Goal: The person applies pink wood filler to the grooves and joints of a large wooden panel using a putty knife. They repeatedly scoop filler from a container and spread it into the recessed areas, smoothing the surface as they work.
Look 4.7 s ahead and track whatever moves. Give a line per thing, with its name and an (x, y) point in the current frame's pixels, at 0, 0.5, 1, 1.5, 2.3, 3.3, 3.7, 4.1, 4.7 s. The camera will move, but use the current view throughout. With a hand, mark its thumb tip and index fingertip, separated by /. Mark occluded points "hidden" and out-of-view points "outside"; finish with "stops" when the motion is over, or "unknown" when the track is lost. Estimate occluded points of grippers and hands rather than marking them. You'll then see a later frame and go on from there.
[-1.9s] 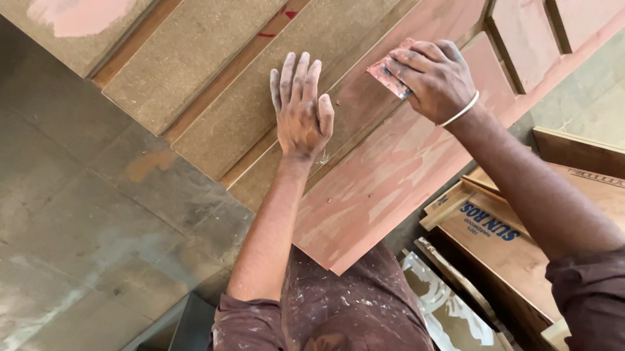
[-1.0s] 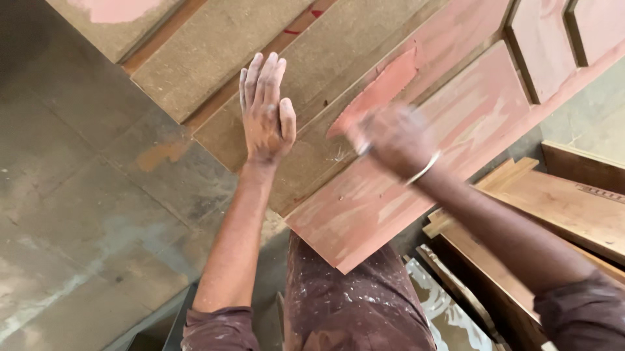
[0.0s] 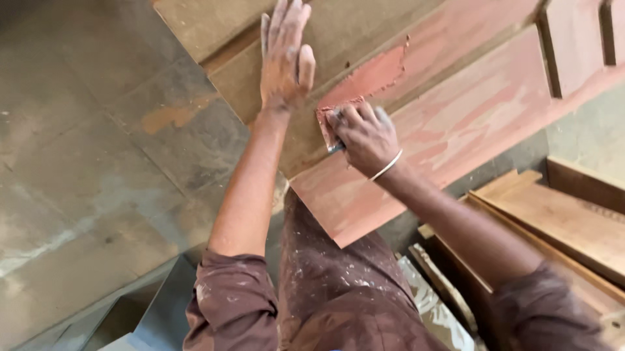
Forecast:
flat putty knife coated in pink filler: (332, 128) (321, 93) (330, 94) (346, 65) (379, 84) (484, 212) (533, 201) (624, 186) outside
left hand: (306, 50)/(306, 11) (295, 46)/(306, 8) (293, 44)/(307, 9) (288, 39)/(305, 8) (297, 41)/(312, 7) (368, 184)/(365, 171) (383, 169)/(377, 154) (516, 184)/(532, 153) outside
right hand: (348, 134)/(333, 117) (328, 102)/(329, 93) (339, 112)/(322, 89) (345, 84)/(344, 72) (380, 93)/(384, 80) (489, 217)/(486, 207) (539, 205)/(536, 196) outside/(621, 165) outside

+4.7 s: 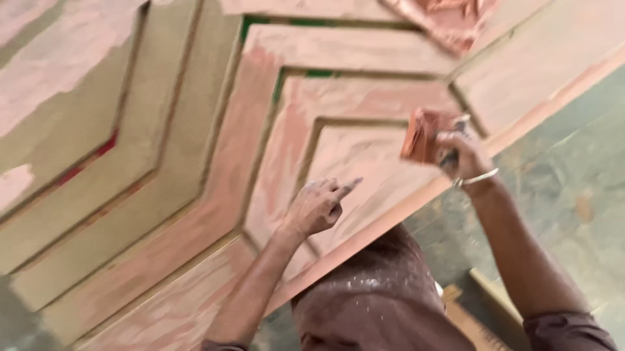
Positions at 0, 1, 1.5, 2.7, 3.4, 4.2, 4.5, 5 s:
flat putty knife coated in pink filler: (433, 137) (455, 0) outside (256, 147) (106, 284) (74, 267) (57, 287) (77, 259)
left hand: (339, 209)/(362, 183) (422, 73)/(424, 54) (410, 77)/(407, 63) (253, 247)/(243, 232) (101, 324)/(90, 314) (72, 287)/(98, 271) (65, 285)/(102, 270) (54, 290)/(94, 274)
right hand: (444, 144)/(434, 127) (447, 18)/(442, 17) (437, 14)/(433, 10) (269, 163)/(259, 153) (120, 281)/(99, 282) (76, 274)/(75, 271) (63, 294)/(54, 283) (83, 272)/(79, 261)

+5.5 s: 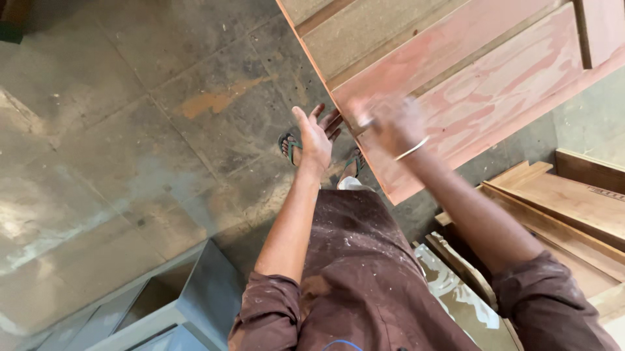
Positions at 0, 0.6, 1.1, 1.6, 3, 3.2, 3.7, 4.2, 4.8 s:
flat putty knife coated in pink filler: (359, 111) (404, 61) (401, 77) (407, 79) (477, 34) (491, 20) (413, 60) (367, 83) (347, 91)
left hand: (293, 111)/(322, 104) (298, 108)/(326, 104) (303, 107)/(326, 106) (308, 101)/(325, 99) (315, 95)/(326, 94) (314, 95)/(330, 94) (313, 87)/(325, 86) (310, 79)/(325, 79) (298, 77)/(321, 78)
right hand: (365, 113)/(360, 107) (409, 75)/(408, 57) (405, 88)/(392, 79) (422, 87)/(424, 79) (476, 54)/(477, 38) (491, 30)/(485, 14) (425, 68)/(408, 51) (383, 78)/(378, 66) (357, 103)/(354, 90)

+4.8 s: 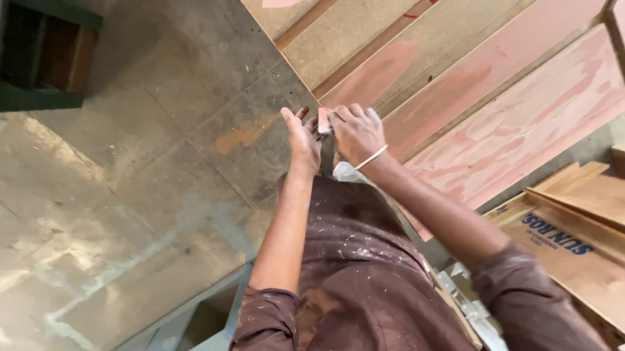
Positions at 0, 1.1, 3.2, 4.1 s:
flat putty knife coated in pink filler: (327, 121) (322, 114) (461, 2) (392, 75)
left hand: (282, 111)/(308, 107) (265, 97)/(301, 93) (324, 64)/(304, 45) outside
right hand: (339, 131)/(334, 120) (330, 116)/(329, 107) (452, 30)/(457, 21) (411, 66)/(398, 53)

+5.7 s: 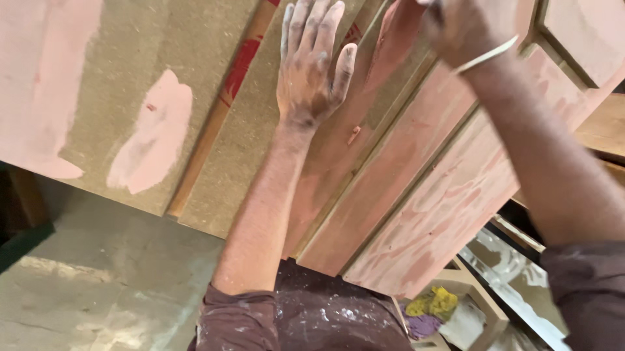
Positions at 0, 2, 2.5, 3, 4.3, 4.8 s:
flat putty knife coated in pink filler: (424, 4) (367, 159) (446, 3) hidden (449, 14) (414, 36)
left hand: (350, 44)/(336, 3) (360, 23)/outside (357, 31)/outside (354, 28)/outside (350, 36)/outside (351, 28)/outside
right hand: (434, 14)/(431, 14) (372, 161)/(362, 145) (458, 17)/(438, 11) (456, 13)/outside (461, 10)/(457, 7) (432, 48)/(431, 40)

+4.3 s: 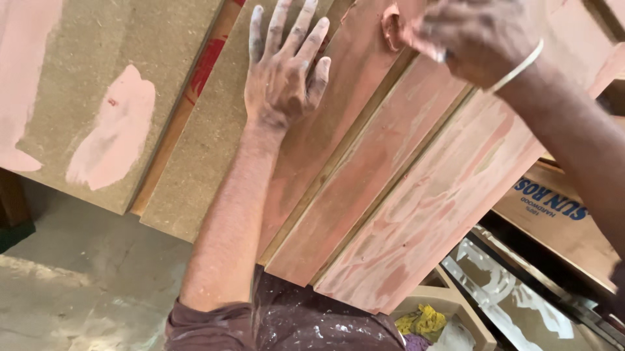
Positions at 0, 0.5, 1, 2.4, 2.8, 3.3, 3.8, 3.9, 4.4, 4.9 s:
flat putty knife coated in pink filler: (423, 41) (390, 60) (356, 140) (382, 206) (397, 213) (538, 290) outside outside outside outside
left hand: (323, 58)/(321, 21) (324, 51)/(322, 12) (321, 46)/(317, 8) (350, 25)/outside (354, 34)/(351, 17) (469, 324)/(591, 318) outside outside outside unknown
right hand: (434, 38)/(431, 35) (408, 73)/(407, 65) (367, 132)/(340, 124) (383, 214)/(376, 202) (401, 218)/(395, 202) (567, 297)/(528, 257) outside outside outside outside

